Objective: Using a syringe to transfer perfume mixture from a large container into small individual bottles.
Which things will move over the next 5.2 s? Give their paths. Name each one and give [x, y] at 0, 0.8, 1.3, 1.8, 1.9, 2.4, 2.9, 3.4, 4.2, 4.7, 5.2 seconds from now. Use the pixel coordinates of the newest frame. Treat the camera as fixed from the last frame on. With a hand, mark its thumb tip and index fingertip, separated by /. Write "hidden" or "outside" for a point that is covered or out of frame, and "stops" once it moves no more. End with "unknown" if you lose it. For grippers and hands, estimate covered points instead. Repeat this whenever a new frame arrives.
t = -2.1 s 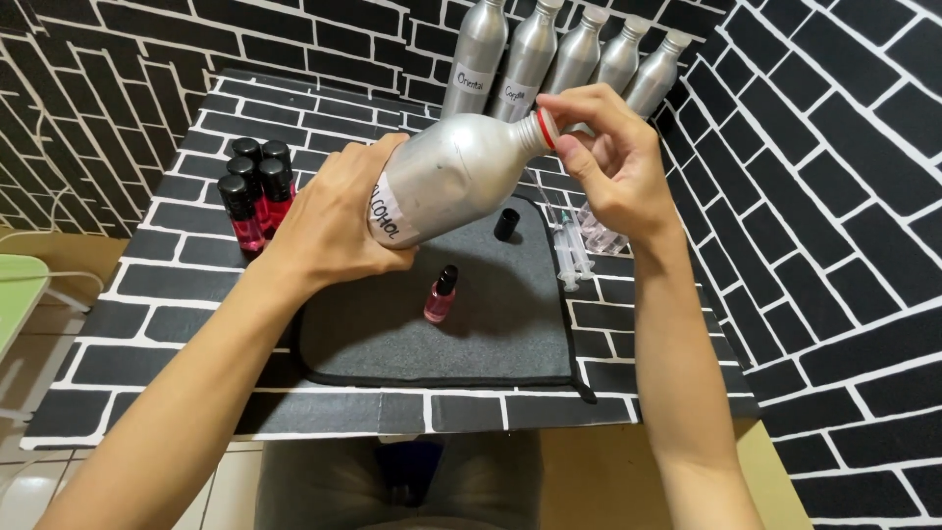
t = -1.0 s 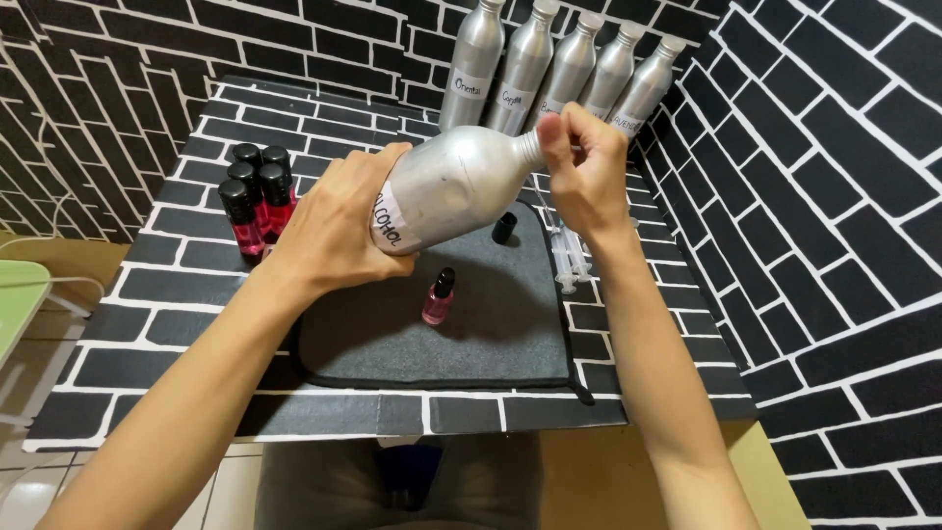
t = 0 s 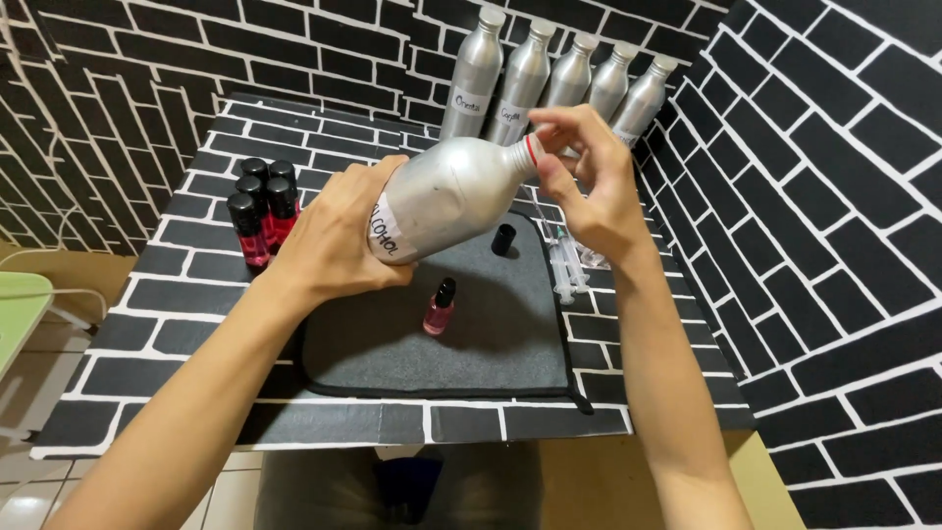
large aluminium bottle labelled ALCOHOL: [437, 199] [436, 201] [442, 210] [438, 207] [441, 207] [407, 149] [382, 149] [385, 153] [378, 62] [384, 45] [381, 55]
white bottle stopper with red ring: [534, 149] [534, 152] hidden hidden hidden [454, 36] [398, 33] [400, 32] outside outside outside
left hand: [415, 268]/[411, 156] [411, 273]/[409, 162] [415, 273]/[416, 169] [413, 269]/[405, 165] [412, 268]/[402, 166] [432, 220]/[372, 117] [423, 216]/[346, 120] [416, 229]/[349, 137] [403, 127]/[345, 65] [414, 108]/[351, 52] [428, 107]/[365, 34]
right hand: [540, 153]/[533, 116] [525, 155]/[517, 139] [529, 147]/[525, 167] [531, 142]/[523, 161] [533, 141]/[524, 160] [505, 179]/[512, 155] [470, 295]/[458, 274] [473, 298]/[458, 273] stops

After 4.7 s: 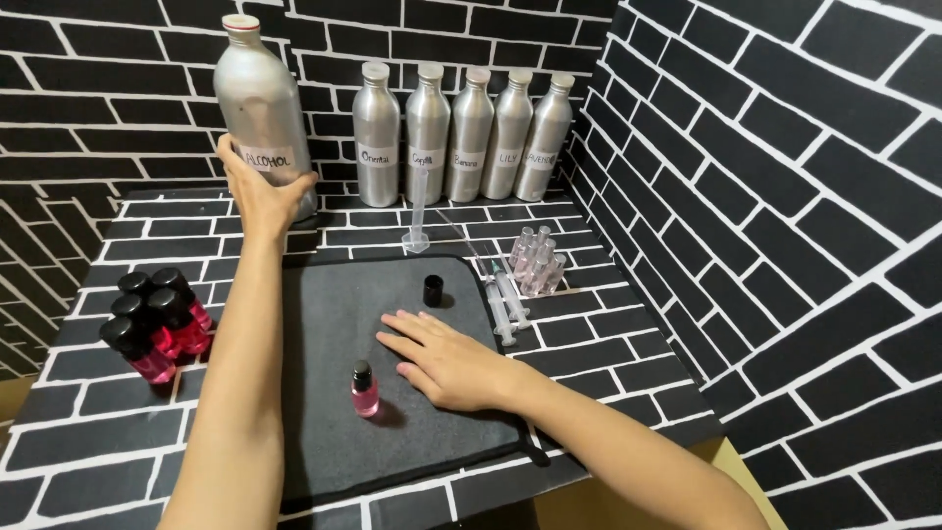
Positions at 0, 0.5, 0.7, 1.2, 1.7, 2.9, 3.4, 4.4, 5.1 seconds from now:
small pink perfume spray bottle: [364, 390] [364, 390] [364, 390] [361, 390] [354, 357] [336, 305] [344, 307] [379, 314] [392, 317]
small black bottle cap: [433, 290] [433, 290] [433, 290] [433, 290] [432, 288] [412, 303] [416, 296] hidden [414, 297]
left hand: [314, 175]/[232, 134] [318, 176]/[227, 121] [320, 221]/[310, 180] [378, 431]/[359, 369] [361, 387]/[339, 370] [346, 334]/[331, 313] [350, 335]/[340, 308] [379, 357]/[364, 332] [328, 346]/[314, 309]
right hand: [403, 368]/[380, 339] [400, 369]/[377, 337] [396, 368]/[381, 338] [405, 344]/[398, 340] [415, 312]/[435, 274] [405, 327]/[402, 286] [408, 321]/[411, 266] [370, 332]/[360, 301] [375, 338]/[368, 292]

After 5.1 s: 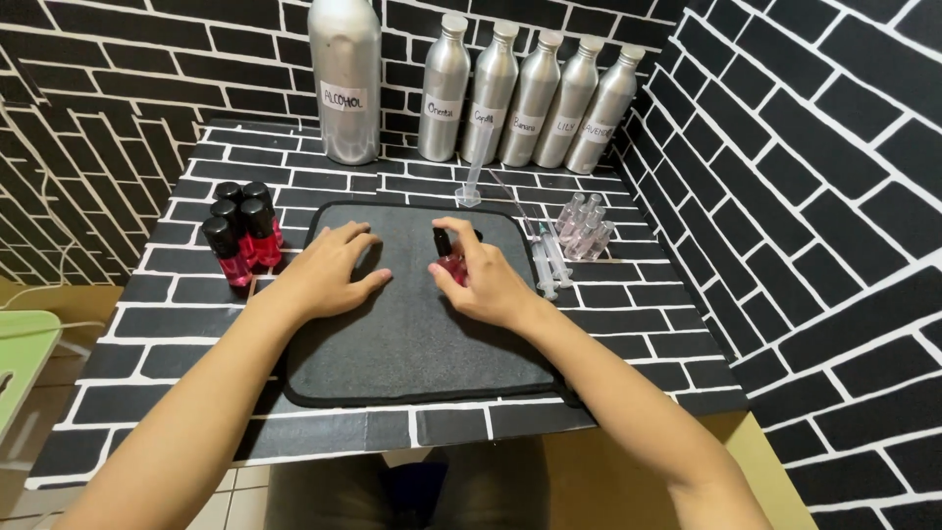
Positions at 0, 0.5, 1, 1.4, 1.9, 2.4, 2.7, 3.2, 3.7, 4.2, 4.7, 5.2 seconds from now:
small pink perfume spray bottle: [449, 258] [462, 237] [462, 213] [464, 237] [458, 249] [467, 238] [467, 238] [475, 230] [475, 222] [460, 227] [467, 239] [458, 252]
right hand: [436, 270]/[435, 227] [444, 244]/[442, 202] [439, 205]/[446, 201] [495, 179]/[456, 237] [470, 197]/[449, 248] [471, 189]/[455, 239] [472, 188]/[455, 240] [496, 180]/[461, 237] [502, 179]/[469, 238] [485, 184]/[448, 227] [488, 190]/[453, 243] [462, 202]/[448, 252]

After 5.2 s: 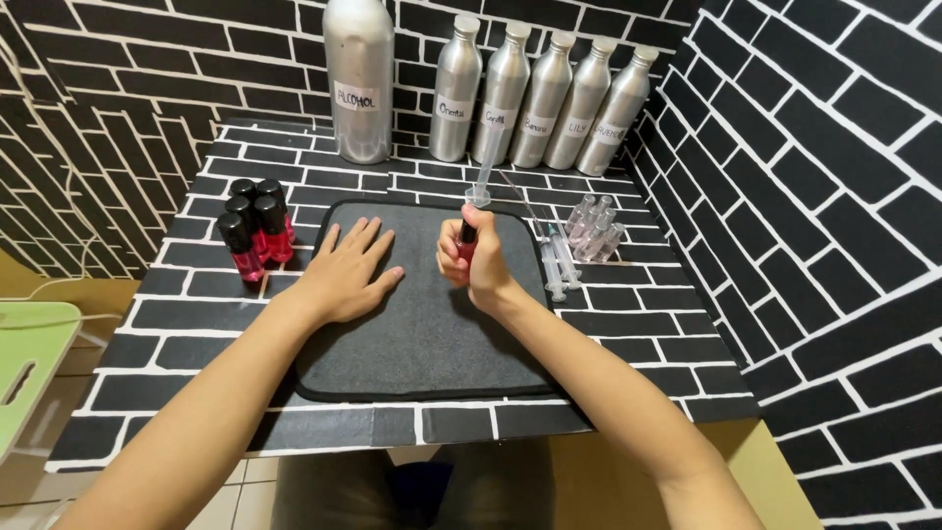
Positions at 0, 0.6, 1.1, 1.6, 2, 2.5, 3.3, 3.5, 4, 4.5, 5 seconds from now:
small pink perfume spray bottle: [465, 250] [497, 231] [498, 227] [482, 241] [496, 228] [482, 240] [502, 229] [485, 237] [517, 225] [479, 244] [476, 214]
right hand: [471, 201]/[455, 250] [519, 182]/[485, 231] [524, 179]/[487, 227] [494, 192]/[470, 241] [517, 180]/[488, 231] [493, 193]/[472, 241] [520, 182]/[492, 231] [498, 189]/[475, 237] [554, 174]/[507, 225] [488, 196]/[467, 243] [459, 216]/[460, 204]

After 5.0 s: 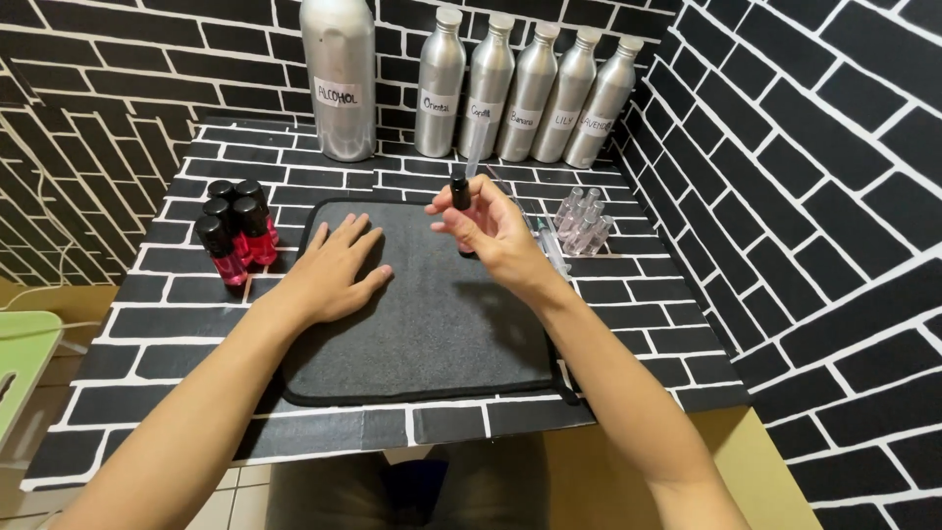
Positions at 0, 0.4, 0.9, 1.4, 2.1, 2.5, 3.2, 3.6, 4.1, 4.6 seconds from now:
small pink perfume spray bottle: [462, 211] [428, 262] [417, 261] [398, 251] [394, 249] [395, 252] [399, 261] [406, 251] [416, 254] [448, 243]
small black bottle cap: [467, 250] [467, 244] [467, 238] [468, 233] [452, 222] [438, 236] [434, 248] [434, 230] [427, 230] [452, 216]
left hand: [390, 269]/[379, 234] [408, 289]/[406, 255] [422, 279]/[412, 260] [403, 269]/[398, 246] [398, 265]/[395, 240] [400, 269]/[400, 242] [408, 272]/[408, 248] [416, 265]/[415, 243] [427, 278]/[419, 250] [413, 295]/[401, 239]
right hand: [444, 213]/[446, 201] [418, 271]/[426, 256] [415, 282]/[422, 244] [464, 250]/[470, 228] [455, 237]/[449, 208] [440, 247]/[432, 221] [432, 260]/[427, 234] [434, 242]/[436, 198] [414, 259]/[427, 215] [450, 236]/[448, 194]

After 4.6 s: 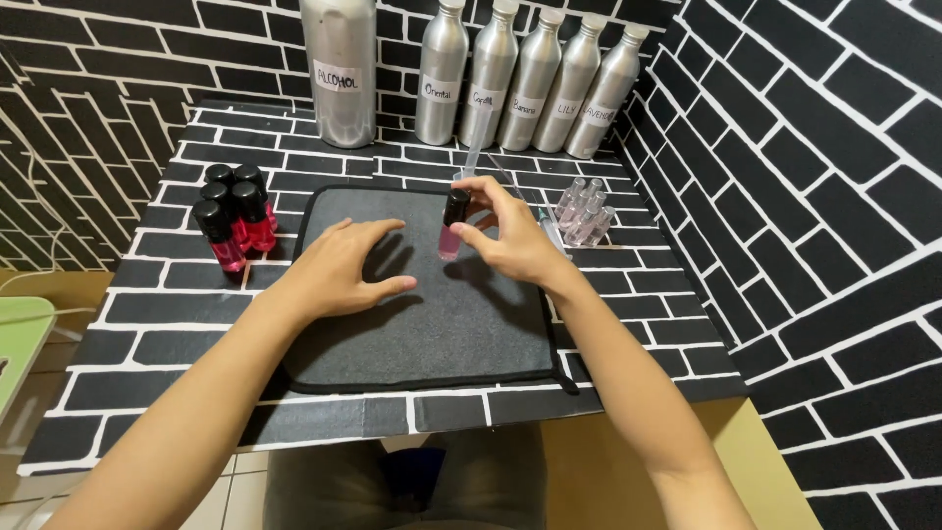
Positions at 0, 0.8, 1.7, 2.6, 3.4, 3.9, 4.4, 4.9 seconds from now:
small pink perfume spray bottle: [452, 233] [471, 209] [492, 204] [487, 184] [472, 192] [461, 198] [409, 259] [403, 256]
small black bottle cap: [456, 205] [481, 175] [498, 181] [496, 164] [476, 170] [466, 174] [401, 231] [399, 225]
right hand: [455, 225]/[453, 182] [478, 209]/[474, 163] [489, 209]/[495, 183] [487, 187]/[497, 162] [470, 194]/[481, 169] [458, 198]/[469, 177] [412, 267]/[407, 240] [407, 274]/[402, 249]

